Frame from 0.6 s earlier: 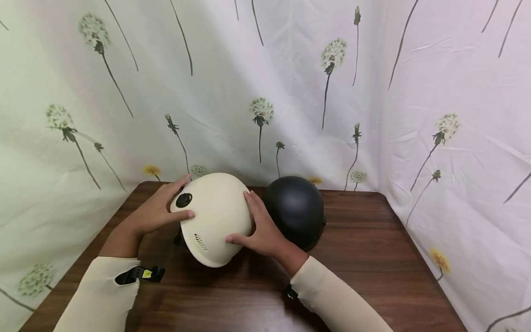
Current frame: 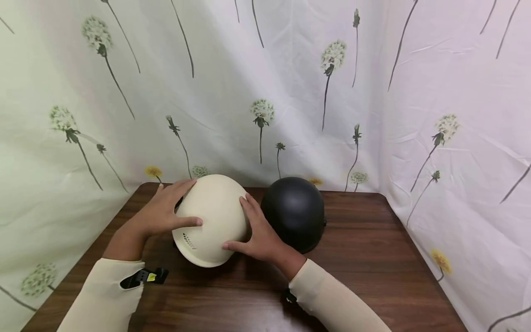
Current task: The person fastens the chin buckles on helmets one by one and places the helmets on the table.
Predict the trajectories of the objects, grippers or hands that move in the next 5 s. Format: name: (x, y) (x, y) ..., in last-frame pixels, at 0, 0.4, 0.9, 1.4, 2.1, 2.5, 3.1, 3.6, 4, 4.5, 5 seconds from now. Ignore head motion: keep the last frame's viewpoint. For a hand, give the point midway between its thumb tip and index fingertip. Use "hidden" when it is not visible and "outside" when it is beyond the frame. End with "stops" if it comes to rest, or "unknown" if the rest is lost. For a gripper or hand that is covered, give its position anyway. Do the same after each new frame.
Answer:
cream helmet: (211, 220) (212, 220) (216, 220) (219, 222) (218, 227) (220, 227) (221, 219) stops
left hand: (189, 199) (191, 202) (193, 203) (192, 207) (196, 209) (205, 213) (210, 215) (211, 211) unknown
right hand: (222, 219) (223, 220) (225, 219) (225, 220) (225, 221) (237, 218) (249, 219) (260, 221) (271, 220) (281, 220) (288, 217)

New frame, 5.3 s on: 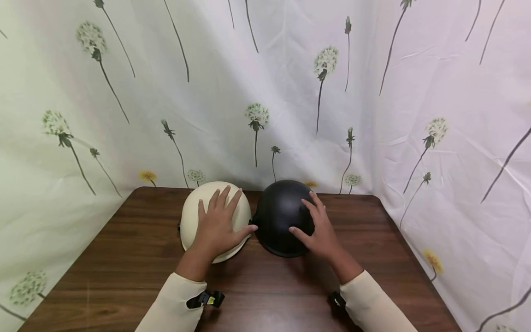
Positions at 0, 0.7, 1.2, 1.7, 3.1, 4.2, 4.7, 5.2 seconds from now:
black helmet: (288, 219) (288, 218) (290, 218) (290, 218) (294, 218) (309, 218) stops
left hand: (238, 208) (260, 208) (270, 214) (276, 222) (278, 224) (282, 230) stops
right hand: (286, 213) (293, 211) (297, 209) (298, 211) (297, 213) (291, 213) (289, 216) (287, 217)

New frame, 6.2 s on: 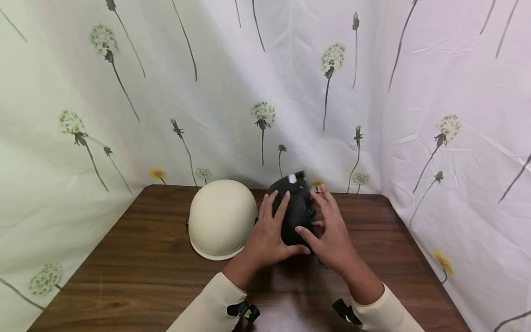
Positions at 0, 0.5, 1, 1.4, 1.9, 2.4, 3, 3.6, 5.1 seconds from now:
left hand: (287, 220) (284, 214) (277, 207) (264, 210) (267, 209) (269, 210) (273, 210) (272, 210) (270, 216)
right hand: (293, 209) (293, 208) (299, 208) (306, 206) (312, 208) (317, 213) (322, 217) (327, 221) (327, 243)

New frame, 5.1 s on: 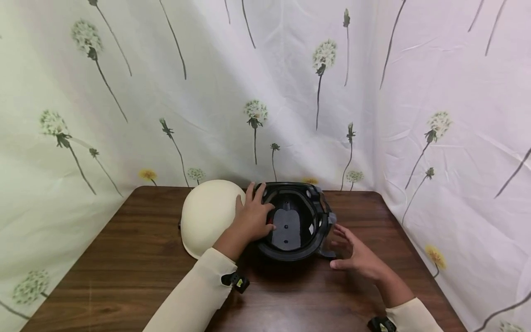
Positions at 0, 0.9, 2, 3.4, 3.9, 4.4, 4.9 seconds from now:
left hand: (264, 216) (267, 214) (274, 209) (271, 213) (267, 203) (261, 199) (260, 202)
right hand: (321, 242) (319, 245) (319, 246) (330, 230) (341, 218) (338, 203) (315, 199)

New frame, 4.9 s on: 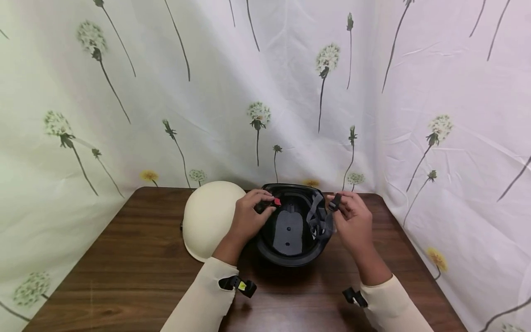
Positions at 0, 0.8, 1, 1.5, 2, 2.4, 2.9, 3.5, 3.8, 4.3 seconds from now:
right hand: (318, 200) (300, 186) (296, 190) (282, 194) (281, 199) (279, 199) (277, 198) (275, 201) (276, 203) (276, 205)

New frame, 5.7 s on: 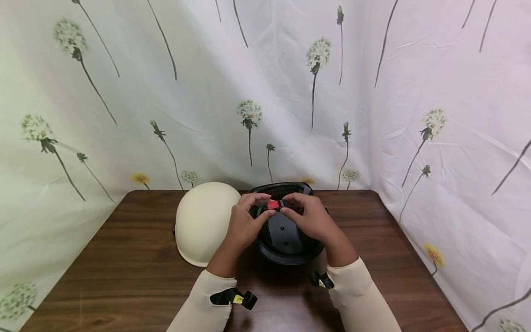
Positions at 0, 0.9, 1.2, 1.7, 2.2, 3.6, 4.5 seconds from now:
left hand: (262, 204) (262, 206) (263, 206) (262, 206) (257, 204) (244, 211) (257, 218)
right hand: (270, 206) (269, 207) (269, 208) (272, 208) (275, 207) (300, 215) (307, 201)

